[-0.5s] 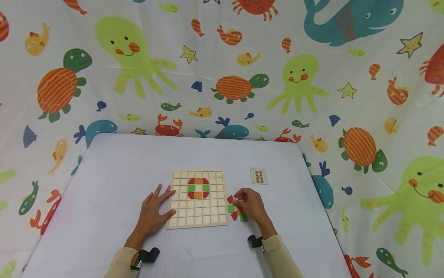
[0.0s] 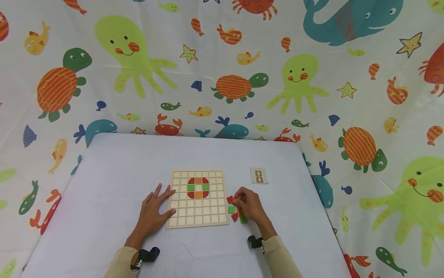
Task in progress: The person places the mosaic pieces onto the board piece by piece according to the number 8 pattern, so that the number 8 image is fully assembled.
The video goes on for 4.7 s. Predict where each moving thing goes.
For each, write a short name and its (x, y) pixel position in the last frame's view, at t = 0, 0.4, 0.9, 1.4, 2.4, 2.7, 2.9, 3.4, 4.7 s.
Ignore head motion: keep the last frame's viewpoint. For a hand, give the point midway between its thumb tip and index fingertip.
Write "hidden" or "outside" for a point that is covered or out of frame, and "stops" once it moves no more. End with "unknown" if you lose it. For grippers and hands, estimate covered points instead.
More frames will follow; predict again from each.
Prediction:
orange square tile: (236, 202) (218, 201) (200, 200) stops
red quarter-circle tile: (230, 199) (230, 199) (230, 199) (230, 199) (230, 200) (230, 197) (229, 193) (207, 194) (191, 203)
right hand: (229, 201) (212, 201) (193, 200) (192, 203) (224, 201) (225, 200) (222, 197) (201, 196) (186, 203)

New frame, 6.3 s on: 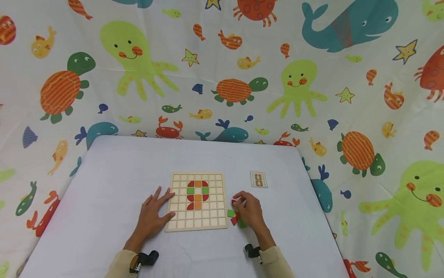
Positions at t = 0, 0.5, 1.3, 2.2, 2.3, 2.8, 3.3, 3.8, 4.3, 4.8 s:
red quarter-circle tile: (235, 203) (215, 203) (206, 205) stops
green square tile: (241, 224) (241, 224) (241, 224) (241, 224) (241, 224) (241, 224) (241, 224) (241, 224) (240, 227) (212, 223)
right hand: (229, 202) (209, 202) (200, 205) (225, 206) (229, 207) (241, 211) (245, 213) (238, 218) (236, 227) (209, 220)

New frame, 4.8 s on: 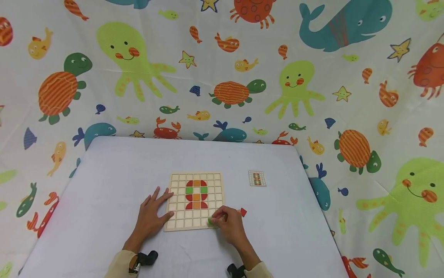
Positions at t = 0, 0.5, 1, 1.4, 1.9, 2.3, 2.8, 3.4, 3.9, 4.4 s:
green square tile: (211, 222) (191, 214) stops
green square tile: (229, 212) (229, 212) (229, 212) (229, 212) (229, 212) (230, 212) (225, 207) (205, 214) stops
right hand: (208, 219) (188, 211) (184, 212) (186, 211) (218, 207) (226, 213) (220, 210) (202, 214) (200, 213) (218, 210)

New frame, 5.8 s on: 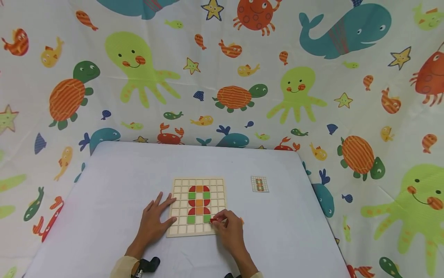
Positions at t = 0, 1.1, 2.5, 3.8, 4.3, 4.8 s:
red quarter-circle tile: (214, 220) (189, 227) stops
orange square tile: (242, 222) (242, 222) (241, 222) (199, 228) stops
right hand: (209, 221) (184, 228) (236, 222) (195, 228) (192, 227) (205, 224)

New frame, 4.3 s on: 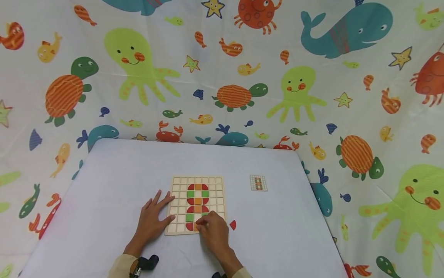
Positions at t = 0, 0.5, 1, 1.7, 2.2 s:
right hand: (192, 226) (204, 223) (228, 225) (220, 222) unknown

